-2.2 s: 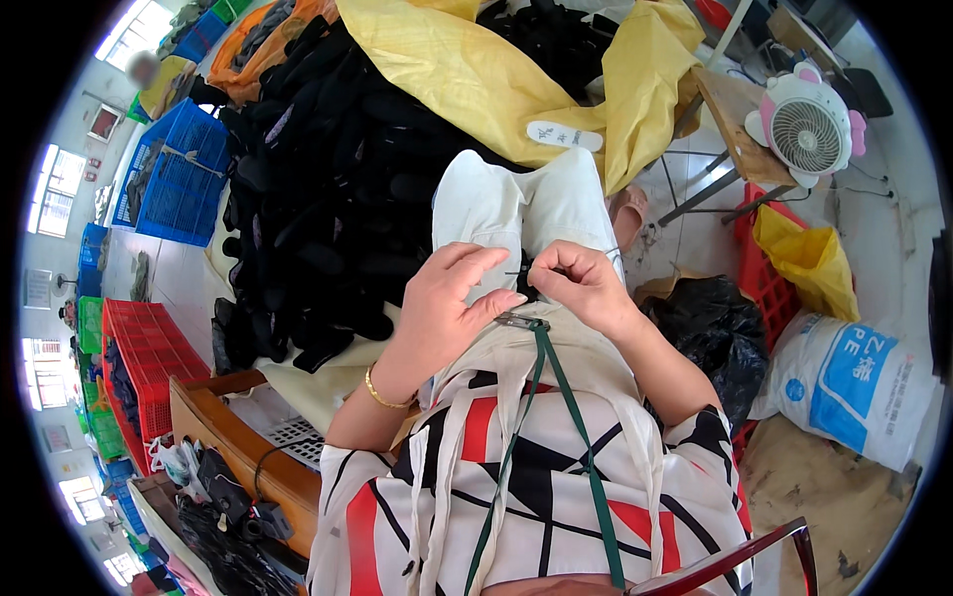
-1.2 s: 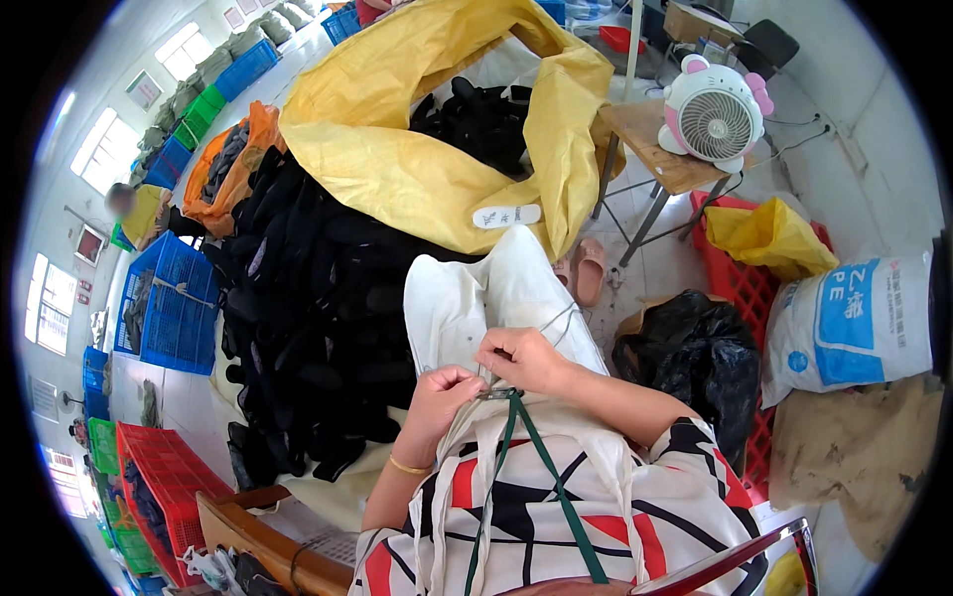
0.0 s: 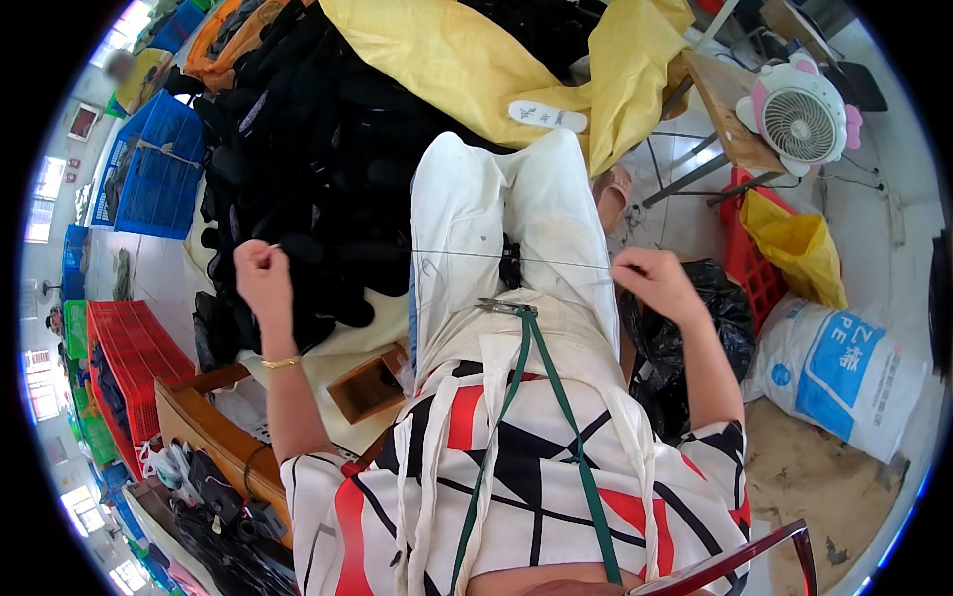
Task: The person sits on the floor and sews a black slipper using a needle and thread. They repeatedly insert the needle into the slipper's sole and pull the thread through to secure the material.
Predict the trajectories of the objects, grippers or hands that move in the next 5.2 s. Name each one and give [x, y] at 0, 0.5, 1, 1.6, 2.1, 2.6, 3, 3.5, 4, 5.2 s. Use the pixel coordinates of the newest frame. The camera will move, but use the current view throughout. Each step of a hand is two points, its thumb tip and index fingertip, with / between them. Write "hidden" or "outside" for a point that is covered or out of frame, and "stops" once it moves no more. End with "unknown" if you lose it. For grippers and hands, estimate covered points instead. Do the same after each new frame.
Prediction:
needle with black thread: [447, 253] [456, 248] [520, 204] [564, 244] [535, 273] [534, 259] [510, 305] [509, 306] [506, 320] [529, 293]
small black fabric bow: [509, 268] [509, 268] [509, 268] [499, 246] [498, 274] [494, 302] [501, 304] [504, 305] [502, 322] [490, 263]
left hand: [275, 251]/[268, 251] [271, 281]/[268, 279] [356, 240]/[352, 230] [484, 234]/[484, 241] [488, 274]/[491, 263] [485, 310]/[488, 297] [484, 306]/[492, 293] [485, 308]/[495, 295] [495, 325]/[500, 309] [472, 275]/[472, 259]
right hand: [618, 271]/[620, 271] [691, 234]/[691, 238] [801, 205]/[796, 221] [570, 247]/[565, 239] [519, 280]/[517, 273] [530, 277]/[525, 277] [528, 308]/[516, 300] [528, 311]/[514, 302] [518, 320]/[516, 321] [545, 297]/[537, 298]

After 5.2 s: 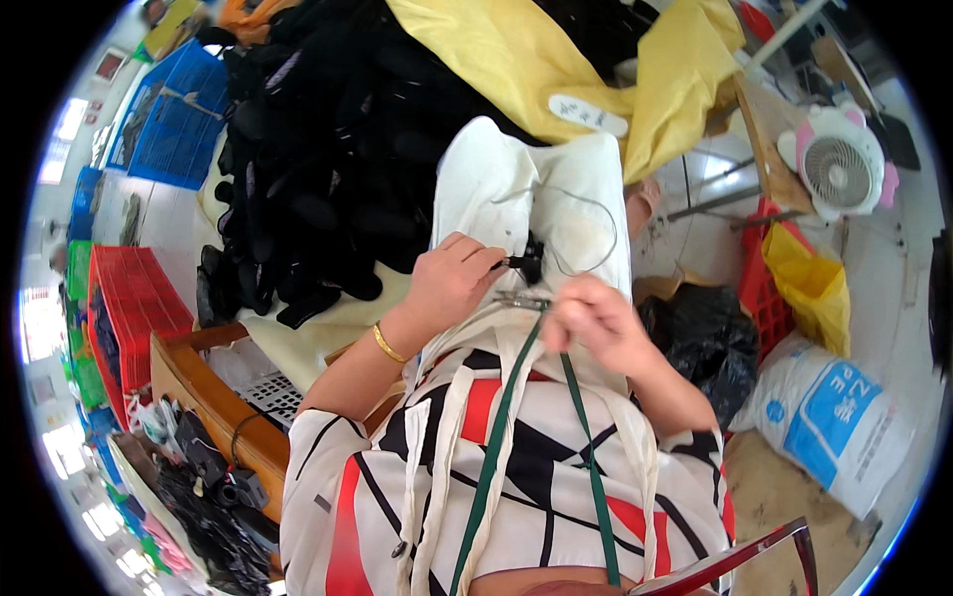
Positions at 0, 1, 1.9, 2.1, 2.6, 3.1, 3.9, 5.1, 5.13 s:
needle with black thread: [557, 304] [557, 252] [530, 236] [523, 234] [521, 236] [553, 225] [563, 229] [495, 250] [501, 249]
small black fabric bow: [518, 264] [510, 256] [474, 242] [488, 242] [506, 243] [539, 232] [546, 236] [475, 254] [474, 256]
black slipper: hidden hidden hidden hidden hidden hidden [457, 212] [470, 246] [471, 246]
left hand: [497, 272]/[500, 256] [504, 258]/[504, 248] [472, 250]/[471, 240] [479, 253]/[478, 239] [500, 250]/[501, 241] [413, 164]/[408, 170] [467, 229]/[439, 209] [485, 247]/[483, 241] [482, 245]/[481, 241]
right hand: [573, 312]/[565, 311] [571, 268]/[570, 249] [524, 219]/[525, 216] [505, 239]/[506, 219] [520, 244]/[520, 229] [552, 227]/[553, 229] [563, 230]/[561, 234] [497, 277]/[496, 268] [501, 275]/[499, 266]

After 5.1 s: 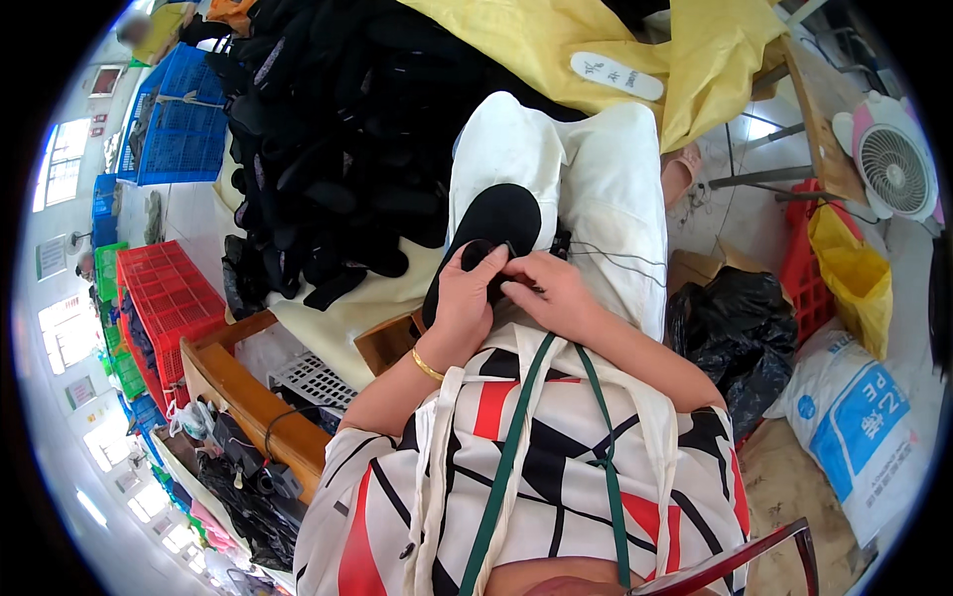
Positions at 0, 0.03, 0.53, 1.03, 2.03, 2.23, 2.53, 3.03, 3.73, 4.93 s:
needle with black thread: [511, 250] [517, 249] [511, 237] [510, 240] [500, 232] [500, 231] [521, 208] [721, 229] [629, 278] [600, 275]
small black fabric bow: [488, 256] [488, 257] [482, 247] [482, 248] [488, 252] [492, 256] [497, 256] [496, 208] [556, 260] [553, 260]
black slipper: [482, 247] [483, 246] [482, 242] [482, 243] [478, 249] [474, 254] [478, 256] [474, 207] [561, 254] [568, 256]
left hand: [498, 248]/[497, 240] [496, 245]/[496, 238] [488, 231]/[489, 235] [492, 234]/[495, 229] [501, 243]/[507, 236] [508, 255]/[511, 241] [503, 249]/[512, 249] [508, 202]/[519, 201] [567, 271]/[545, 252] [556, 266]/[558, 271]
right hand: [513, 282]/[512, 270] [517, 280]/[515, 268] [524, 250]/[522, 250] [525, 250]/[523, 247] [513, 236]/[516, 231] [513, 228]/[519, 222] [519, 198]/[524, 209] [920, 317]/[913, 322] [621, 290]/[622, 276] [603, 286]/[612, 281]

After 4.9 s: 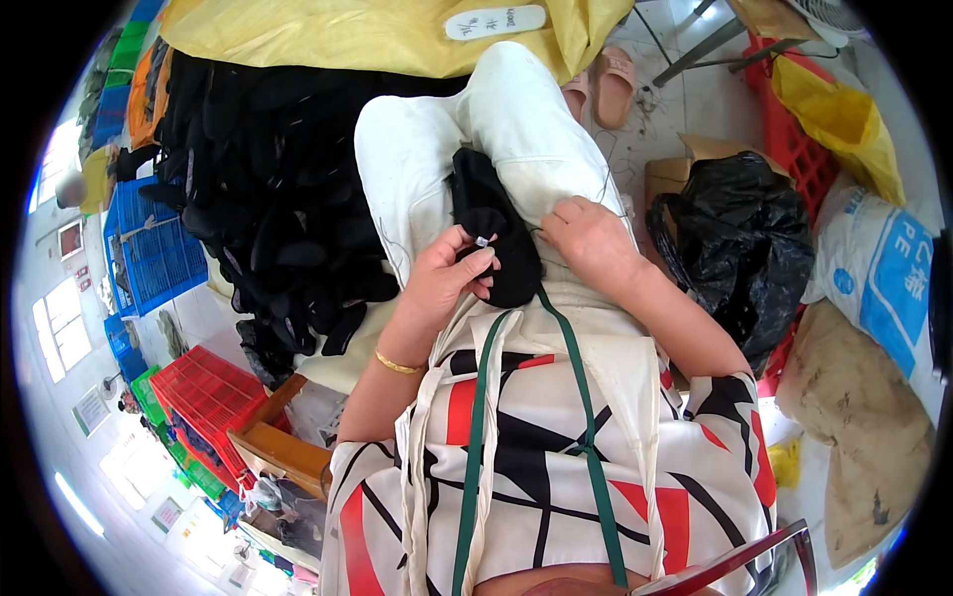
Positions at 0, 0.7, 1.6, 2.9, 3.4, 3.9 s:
needle with black thread: [542, 231] [584, 217] [500, 257] [542, 240] stops
small black fabric bow: [481, 238] [486, 248] [488, 257] [503, 250] [514, 261] [505, 257]
black slipper: [494, 228] [494, 229] [487, 226] [471, 217] stops
left hand: [484, 244]/[493, 246] [481, 241]/[487, 247] [478, 242]/[486, 246] [496, 246]/[499, 249] [512, 263]/[504, 258] [500, 259]/[498, 252]
right hand: [550, 240]/[557, 231] [577, 233]/[575, 230] [515, 268]/[513, 266] [514, 261]/[509, 256] [526, 269]/[516, 256] [522, 268]/[512, 258]

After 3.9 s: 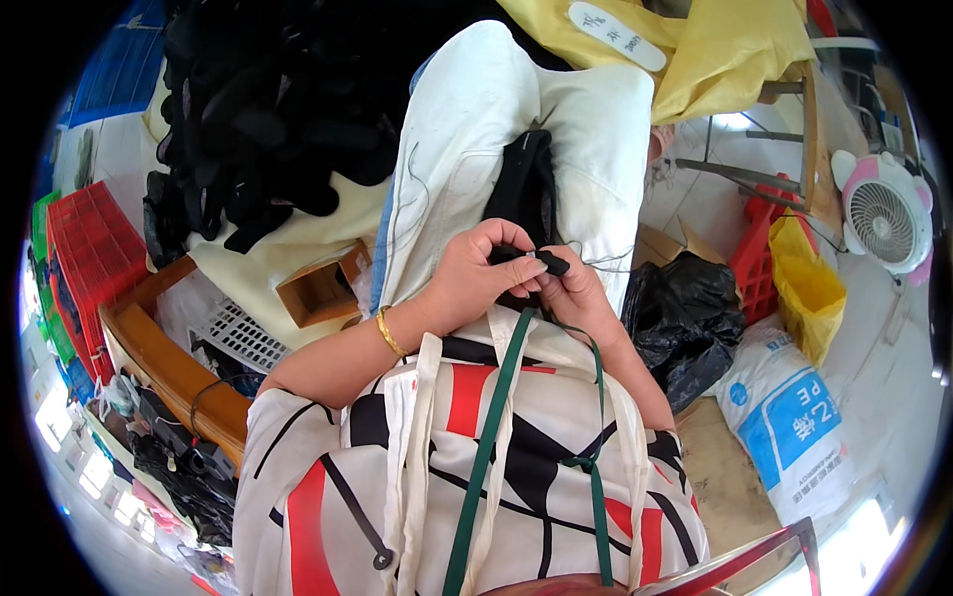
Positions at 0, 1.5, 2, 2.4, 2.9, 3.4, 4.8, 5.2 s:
needle with black thread: [573, 262] [594, 267] [615, 262] [627, 258] [640, 255] [497, 267] [483, 261] [469, 250]
small black fabric bow: [530, 258] [525, 268] [523, 283] [519, 268] [475, 278] [486, 280] [482, 282] [490, 279]
black slipper: [523, 203] [527, 217] [536, 223] [533, 221] [511, 213] [506, 210] [505, 208] [515, 195]
left hand: [536, 262]/[531, 252] [534, 281]/[531, 264] [529, 293]/[536, 274] [521, 275]/[527, 259] [466, 284]/[486, 271] [455, 290]/[479, 279] [461, 293]/[483, 281] [462, 296]/[485, 280]
right hand: [534, 275]/[530, 260] [628, 245]/[610, 255] unknown

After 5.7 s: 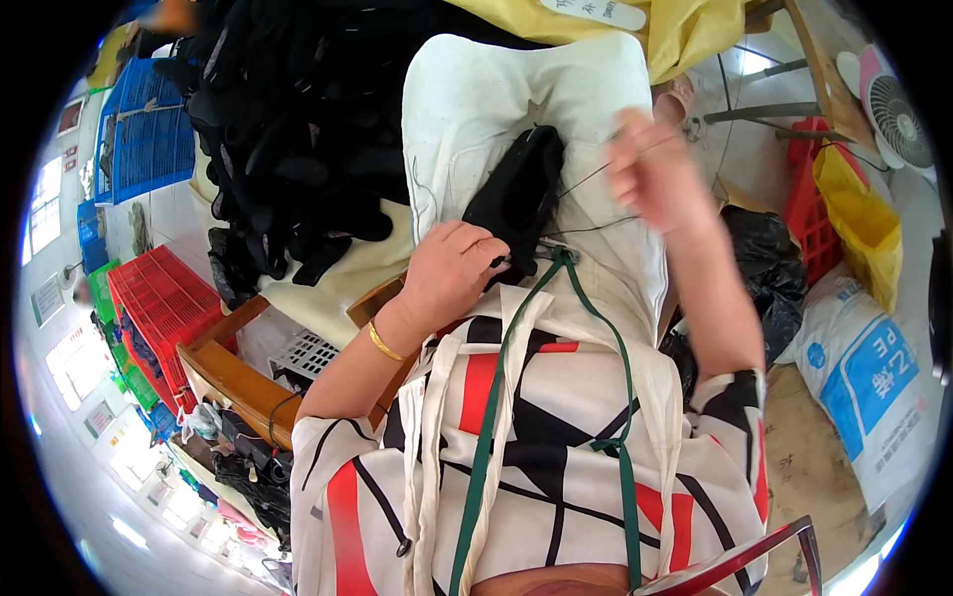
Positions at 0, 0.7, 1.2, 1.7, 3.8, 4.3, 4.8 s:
needle with black thread: [610, 164] [693, 191] [515, 254] [512, 253] [651, 200] [519, 204] [504, 163]
right hand: [634, 116]/[620, 133] [732, 122]/[720, 111] [535, 260]/[524, 252] [533, 261]/[523, 254] [850, 120]/[851, 98] [543, 231]/[545, 220] [501, 162]/[502, 184]

